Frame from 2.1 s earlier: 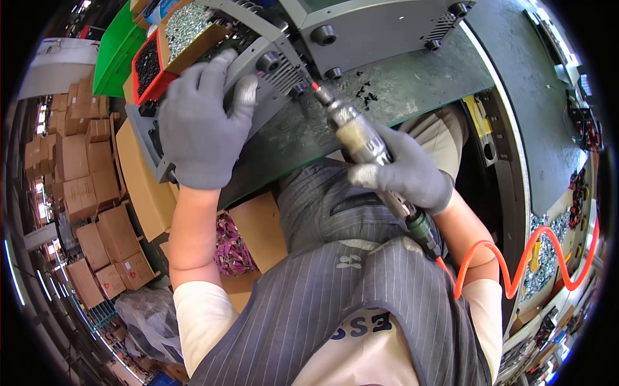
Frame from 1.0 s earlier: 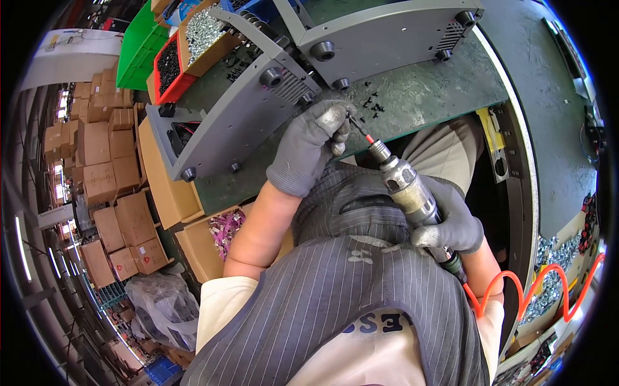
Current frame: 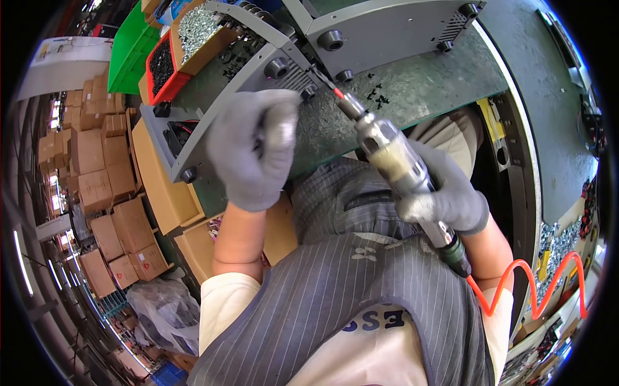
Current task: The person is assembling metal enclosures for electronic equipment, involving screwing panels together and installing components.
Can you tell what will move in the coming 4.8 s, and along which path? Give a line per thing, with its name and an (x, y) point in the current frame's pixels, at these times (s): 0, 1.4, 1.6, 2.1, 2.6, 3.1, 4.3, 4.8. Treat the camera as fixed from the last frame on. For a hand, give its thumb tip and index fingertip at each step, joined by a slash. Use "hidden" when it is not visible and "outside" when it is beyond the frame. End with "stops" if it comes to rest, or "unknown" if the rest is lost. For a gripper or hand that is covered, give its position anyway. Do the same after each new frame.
pneumatic screwdriver: (399, 169) (407, 197) (407, 196) (419, 191) (382, 188) (376, 170) (376, 150) (525, 225)
grey metal enclosure with fan: (227, 96) (227, 96) (227, 96) (227, 96) (227, 96) (227, 96) (242, 121) (239, 119)
left hand: (296, 108)/(292, 97) (354, 123)/(364, 110) (354, 119)/(353, 113) (305, 113)/(315, 108) (302, 119)/(314, 110) (312, 142)/(326, 137) (259, 115)/(270, 90) (337, 198)/(350, 186)
right hand: (401, 217)/(381, 160) (403, 228)/(401, 188) (404, 226)/(400, 189) (417, 229)/(403, 179) (386, 228)/(379, 177) (380, 206)/(378, 134) (368, 172)/(377, 109) (518, 223)/(516, 197)

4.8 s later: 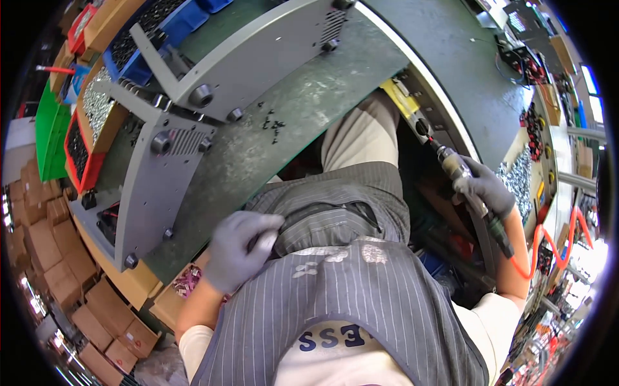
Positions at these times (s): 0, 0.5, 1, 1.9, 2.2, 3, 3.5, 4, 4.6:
pneumatic screwdriver: (466, 188) (452, 126) stops
grey metal enclosure with fan: (155, 188) (155, 188) (155, 188) (155, 188) (155, 188) (165, 176) (129, 41) outside hidden
grey metal enclosure with fan: (256, 58) (256, 58) (256, 58) (256, 58) (256, 58) outside (496, 22) (496, 25) outside
left hand: (268, 232)/(275, 217) (283, 158)/(304, 148) (331, 176)/(341, 152) (48, 195)/(60, 184) (63, 154)/(68, 149) (91, 212)/(99, 196) (38, 125)/(71, 107) unknown
right hand: (459, 187)/(450, 162) (461, 136)/(441, 138) (281, 123)/(271, 98) (318, 138)/(311, 130) (322, 140)/(316, 132) outside unknown

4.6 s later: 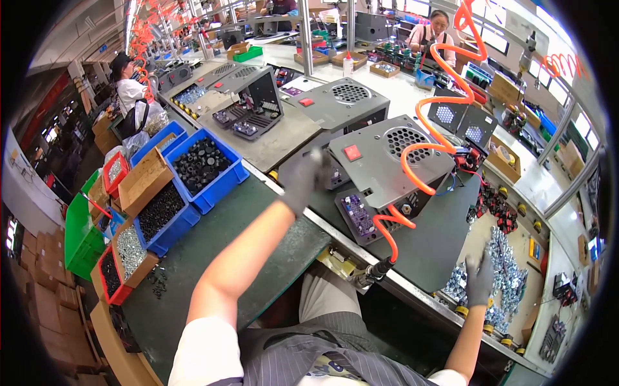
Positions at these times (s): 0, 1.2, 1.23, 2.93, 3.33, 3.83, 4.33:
dark green conveyor pallet: (397, 207) (315, 147) (308, 146) (266, 105) stops
left hand: (331, 161)/(336, 160) (284, 213)/(280, 200) (285, 213)/(280, 199) (269, 210)/(268, 197) (270, 208)/(269, 196) (255, 202)/(254, 192) (242, 198)/(241, 187)
right hand: (469, 262)/(482, 251) (342, 195)/(344, 200) (336, 192)/(338, 194) (362, 231)/(350, 220) (412, 249)/(405, 243) (530, 312)/(534, 317) (533, 337)/(532, 340)

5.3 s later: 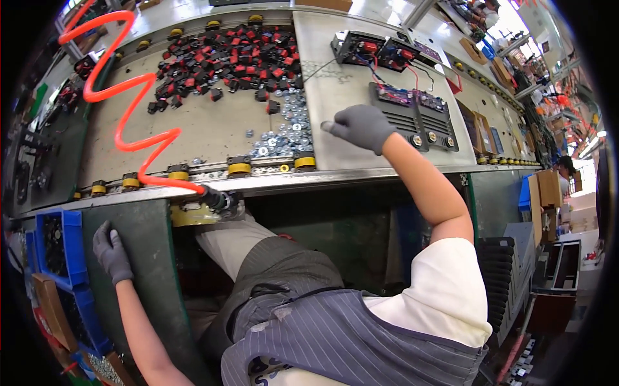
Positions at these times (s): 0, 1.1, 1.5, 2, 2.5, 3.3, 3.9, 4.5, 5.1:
white conveyor pallet with front panels: (377, 96) (131, 130) (121, 163) (125, 151) (116, 148) stops
left hand: (113, 232)/(107, 224) (130, 286)/(122, 275) (149, 360)/(131, 364) (91, 322)/(82, 318) outside outside outside outside outside
right hand: (331, 126)/(349, 130) (247, 122)/(247, 111) (222, 115)/(222, 104) (235, 107)/(235, 94) (229, 92)/(227, 80) (198, 94)/(198, 70) (60, 208)/(60, 178) (100, 381)/(96, 380) (75, 355)/(68, 358)

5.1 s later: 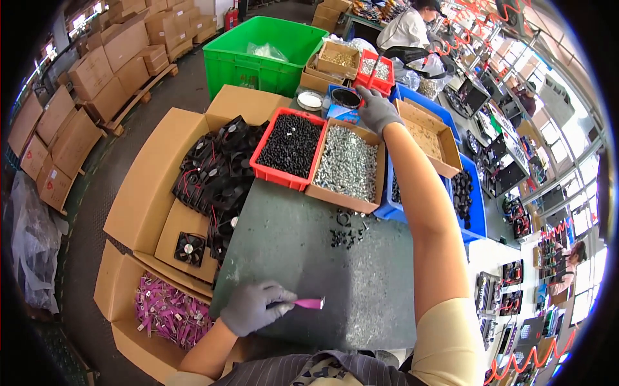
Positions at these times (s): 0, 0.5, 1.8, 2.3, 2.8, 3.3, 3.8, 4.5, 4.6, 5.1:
red-handled brush: (372, 75) (392, 88) (427, 345) (443, 341) (437, 340) (447, 250) (402, 78) (373, 88) stops
pink-sleeved metal connector strip: (306, 302) (302, 282) (337, 302) (342, 310) (334, 325) (307, 281) (285, 261) (317, 269) (344, 281) (446, 304)
pink-sleeved metal connector strip: (309, 305) (307, 286) (343, 326) (345, 334) (335, 345) (309, 300) (296, 262) (327, 278) (353, 292) (454, 312)
left hand: (294, 308)/(296, 301) (294, 292)/(293, 278) (331, 312)/(328, 306) (336, 319)/(331, 316) (331, 328)/(323, 326) (302, 286)/(300, 289) (290, 278)/(295, 270) (311, 285)/(316, 276) (335, 294)/(337, 287) (445, 300)/(456, 296)
right hand: (365, 105)/(361, 84) (374, 75)/(365, 83) (450, 340)/(444, 339) (466, 336)/(456, 334) (454, 333)/(449, 333) (459, 256)/(451, 243) (395, 82)/(394, 76) (419, 335)/(415, 326) (429, 377)/(424, 371) (460, 361)/(461, 362)

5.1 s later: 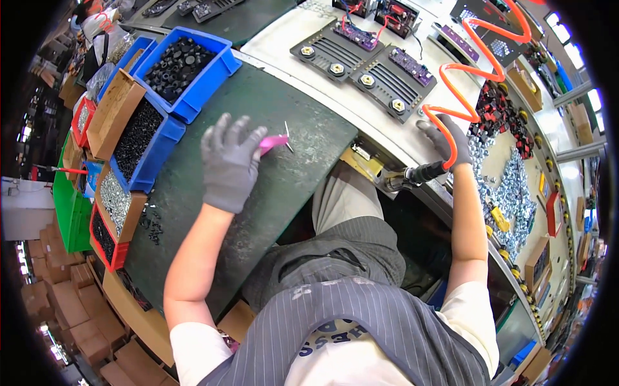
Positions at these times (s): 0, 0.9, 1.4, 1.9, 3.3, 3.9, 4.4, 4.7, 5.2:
pink-sleeved metal connector strip: (273, 141) (327, 46) hidden hidden (339, 52) stops
pink-sleeved metal connector strip: (275, 144) (272, 136) (272, 136) (272, 136) (369, 89) (387, 98) (398, 103) stops
left hand: (259, 145)/(263, 126) (325, 45)/(322, 42) (337, 38)/(331, 32) (335, 35)/(330, 33) (358, 82)/(348, 72) (402, 76)/(396, 71) (397, 75)/(390, 71) stops
right hand: (429, 126)/(435, 123) (364, 60)/(353, 51) (343, 66)/(336, 64) (341, 61)/(344, 55) (424, 117)/(429, 114) (420, 106)/(415, 92) (409, 104)/(398, 94) (405, 103)/(404, 93) (405, 100)/(408, 94)

